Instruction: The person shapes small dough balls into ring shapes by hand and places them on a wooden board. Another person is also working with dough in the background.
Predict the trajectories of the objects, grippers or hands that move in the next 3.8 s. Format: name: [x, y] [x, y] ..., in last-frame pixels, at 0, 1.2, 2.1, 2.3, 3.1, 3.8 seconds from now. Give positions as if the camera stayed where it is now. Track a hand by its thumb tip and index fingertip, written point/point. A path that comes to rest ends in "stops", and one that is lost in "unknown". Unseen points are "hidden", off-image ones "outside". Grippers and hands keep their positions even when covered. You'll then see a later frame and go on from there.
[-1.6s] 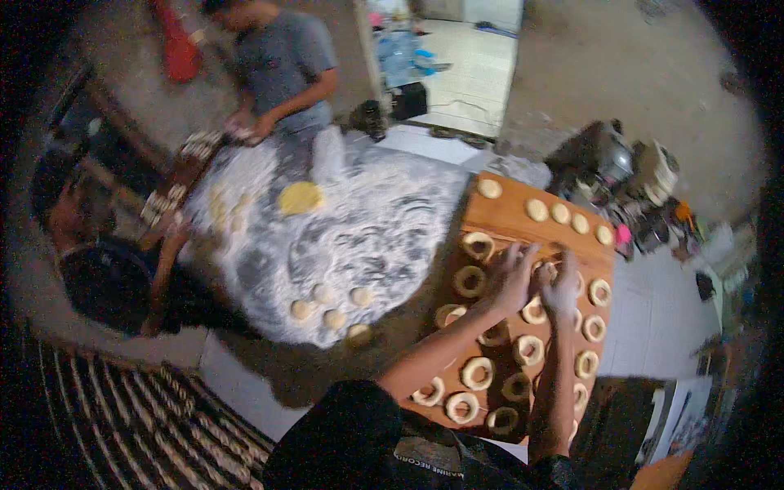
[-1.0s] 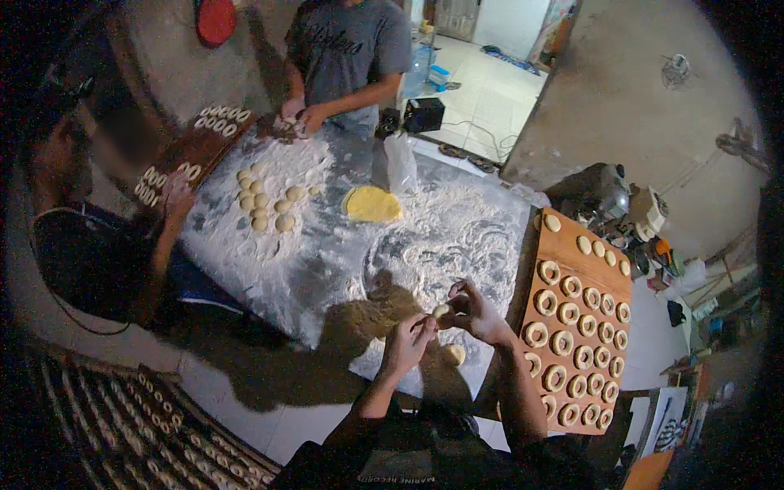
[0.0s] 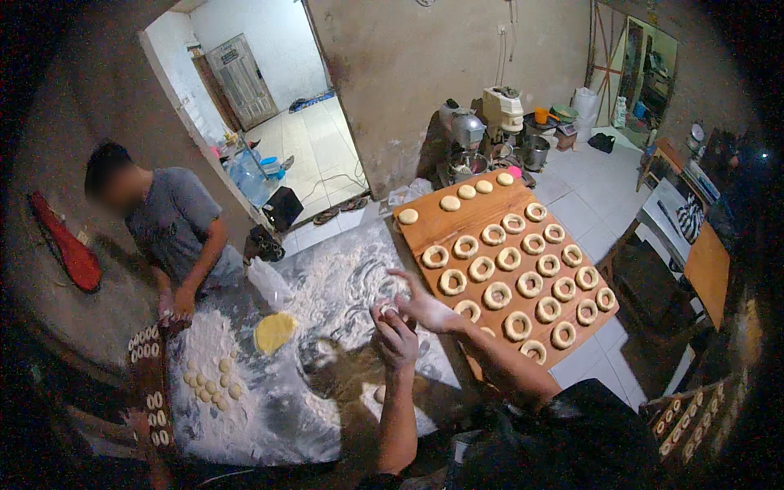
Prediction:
dough ball shaped into a ring: [394, 315] [416, 239] stops
dough ball shaped into a ring: [408, 216] [408, 216] [414, 217] [415, 216] [316, 353] [325, 364]
dough ball shaped into a ring: [450, 203] [450, 203] [432, 234] [459, 232] [344, 339] [331, 361]
left hand: [385, 310]/[385, 304] [414, 246]/[390, 228] [415, 219]/[406, 217] [418, 214]/[411, 213] [329, 352]/[321, 348] [346, 362]/[339, 361]
right hand: [405, 288]/[398, 269] [418, 239]/[421, 211] [434, 229]/[428, 217] [469, 221]/[466, 218] [345, 341]/[342, 332] [350, 360]/[340, 344]

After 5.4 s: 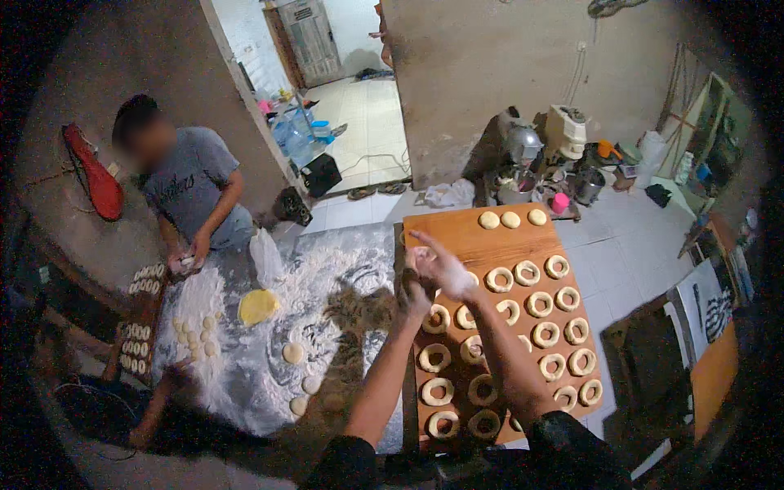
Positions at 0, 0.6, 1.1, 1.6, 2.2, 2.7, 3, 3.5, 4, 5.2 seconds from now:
dough ball shaped into a ring: [423, 261] [424, 224] [422, 227] stops
dough ball shaped into a ring: [489, 219] [489, 219] [488, 217] hidden hidden [320, 352] stops
dough ball shaped into a ring: [511, 219] [511, 219] [511, 219] [479, 228] [301, 347] [279, 343] [286, 352] [273, 375] [361, 352] [469, 232]
left hand: [425, 267]/[419, 251] [412, 195]/[405, 196] [434, 223]/[424, 204] [478, 228]/[471, 217] [326, 356]/[316, 346] [294, 350]/[290, 344] [295, 356]/[285, 343] [260, 362]/[263, 351] [358, 341]/[362, 335] [451, 223]/[452, 225]
right hand: [440, 247]/[424, 240] [426, 193]/[432, 193] [460, 214]/[469, 203] [508, 209]/[516, 201] [315, 317]/[312, 303] [283, 349]/[280, 330] [286, 346]/[282, 323] [277, 352]/[287, 339] [369, 341]/[369, 312] [478, 213]/[464, 206]

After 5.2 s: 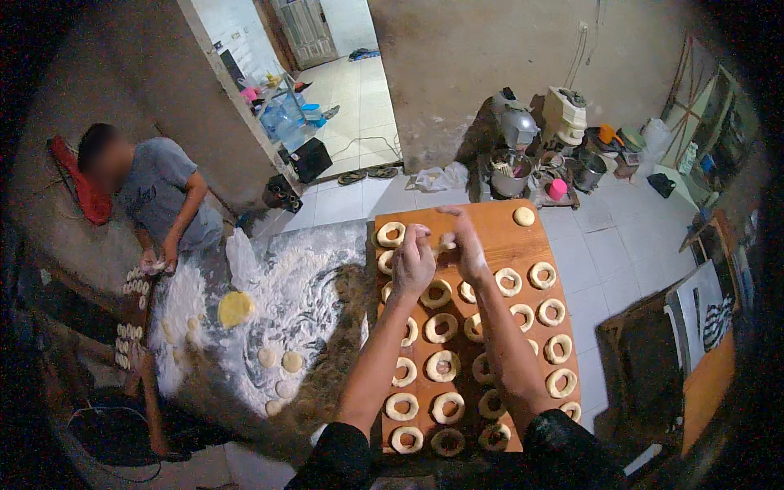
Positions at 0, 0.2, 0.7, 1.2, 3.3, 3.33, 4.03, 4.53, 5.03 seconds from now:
dough ball shaped into a ring: [292, 361] [292, 361] [292, 361] [292, 361] [424, 296] [425, 286] [458, 260] [472, 248] [468, 254]
left hand: [421, 232]/[423, 233] [420, 233]/[420, 229] [423, 255]/[408, 228] [363, 323]/[349, 305] [413, 278]/[417, 272] [421, 273]/[426, 267] [472, 223]/[464, 211] [465, 259]/[454, 225] [313, 387]/[302, 378]
right hand: [449, 223]/[436, 212] [461, 211]/[442, 207] [437, 246]/[460, 219] [368, 304]/[372, 290] [453, 275]/[438, 270] [445, 273]/[435, 267] [483, 212]/[476, 207] [477, 255]/[493, 223] [329, 380]/[331, 367]

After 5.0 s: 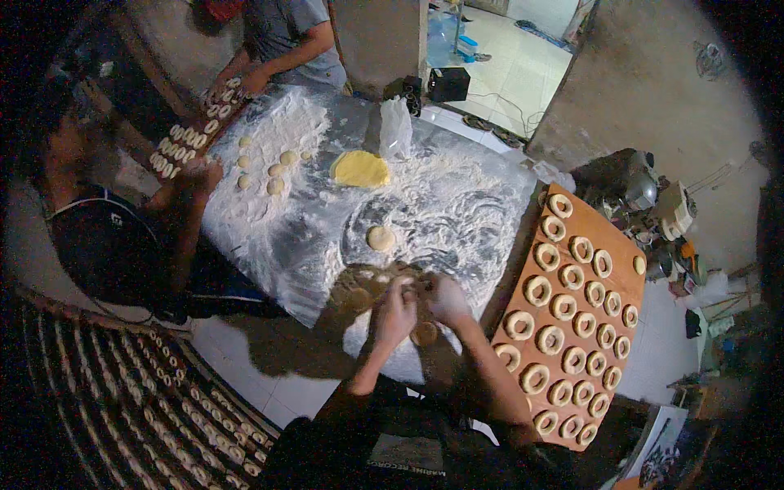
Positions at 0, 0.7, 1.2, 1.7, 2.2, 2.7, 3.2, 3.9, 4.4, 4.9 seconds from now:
dough ball shaped into a ring: [403, 285] [355, 279] [394, 262] [575, 273] [645, 268] [609, 272] [621, 276] stops
dough ball shaped into a ring: [397, 313] [397, 313] [397, 313] [397, 313] [397, 313] [397, 313] [397, 313] [371, 302] [375, 295] [525, 290]
left hand: [409, 296]/[405, 280] [361, 285]/[362, 268] [376, 241]/[385, 233] [555, 254]/[563, 245] [638, 250]/[636, 247] [606, 273]/[610, 242] [458, 288]/[459, 268] [371, 313]/[371, 303] [365, 284]/[361, 267] [514, 270]/[510, 260]
right hand: [422, 296]/[427, 284] [365, 268]/[386, 233] [413, 241]/[405, 226] [599, 270]/[582, 253] [654, 264]/[646, 250] [604, 275]/[626, 264] [474, 304]/[471, 291] [374, 309]/[386, 284] [408, 275]/[404, 259] [523, 277]/[531, 254]

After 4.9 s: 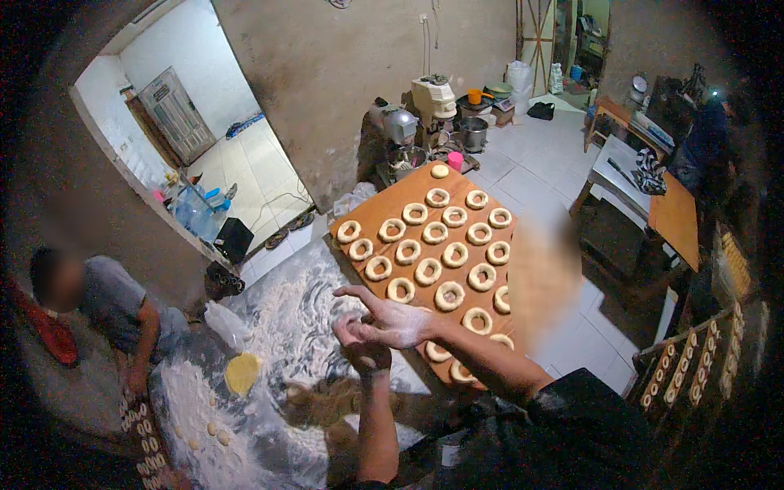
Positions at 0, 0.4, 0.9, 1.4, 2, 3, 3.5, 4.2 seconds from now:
dough ball shaped into a ring: [440, 171] [440, 171] [440, 171] [438, 180] [332, 393] [314, 425] [359, 336] [377, 204]
dough ball shaped into a ring: [365, 323] [448, 183] [457, 185] stops
left hand: [352, 320]/[348, 315] [429, 188]/[433, 186] [443, 179]/[420, 168] [444, 201]/[426, 184] [351, 441]/[343, 437] [315, 422]/[292, 416] [342, 337]/[343, 329] [363, 194]/[353, 197]
right hand: [360, 316]/[350, 297] [456, 165]/[440, 168] [447, 178]/[455, 163] [441, 184]/[447, 181] [340, 381]/[329, 377] [309, 403]/[300, 399] [345, 322]/[335, 310] [369, 173]/[361, 184]

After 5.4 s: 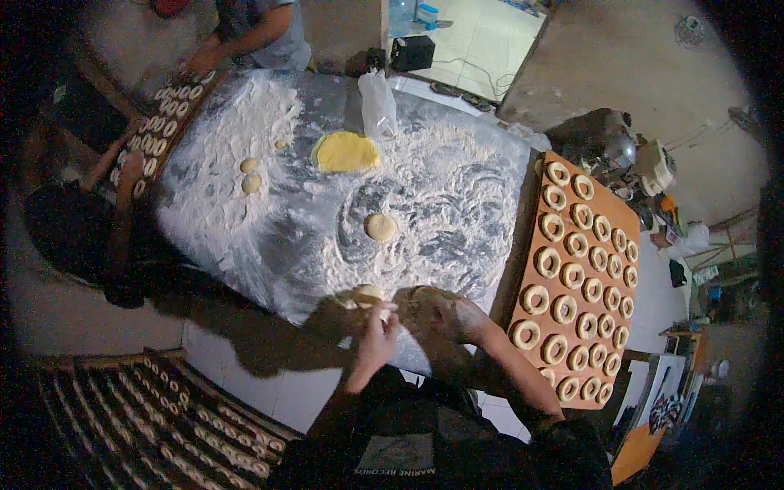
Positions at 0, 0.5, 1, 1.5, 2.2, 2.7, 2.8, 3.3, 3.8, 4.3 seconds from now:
dough ball shaped into a ring: [380, 227] [380, 227] [380, 227] [380, 227] [380, 227] [380, 227] [380, 227] [380, 227] [364, 229] [380, 248]
dough ball shaped into a ring: hidden [412, 316] [435, 314] [581, 272] [641, 215] [591, 192] [594, 193] [605, 191] stops
left hand: [396, 316]/[386, 300] [415, 326]/[414, 311] [428, 302]/[422, 272] [564, 252]/[562, 253] [634, 196]/[627, 192] [581, 195]/[575, 159] [584, 201]/[582, 164] [461, 255]/[459, 234] [360, 238]/[349, 226] [371, 247]/[369, 231]
right hand: [429, 323]/[428, 299] [419, 328]/[426, 302] [469, 301]/[456, 282] [586, 258]/[581, 233] [652, 207]/[642, 188] [590, 196]/[615, 190] [587, 196]/[616, 188] [478, 230]/[477, 222] [363, 223]/[371, 208] [376, 253]/[379, 223]

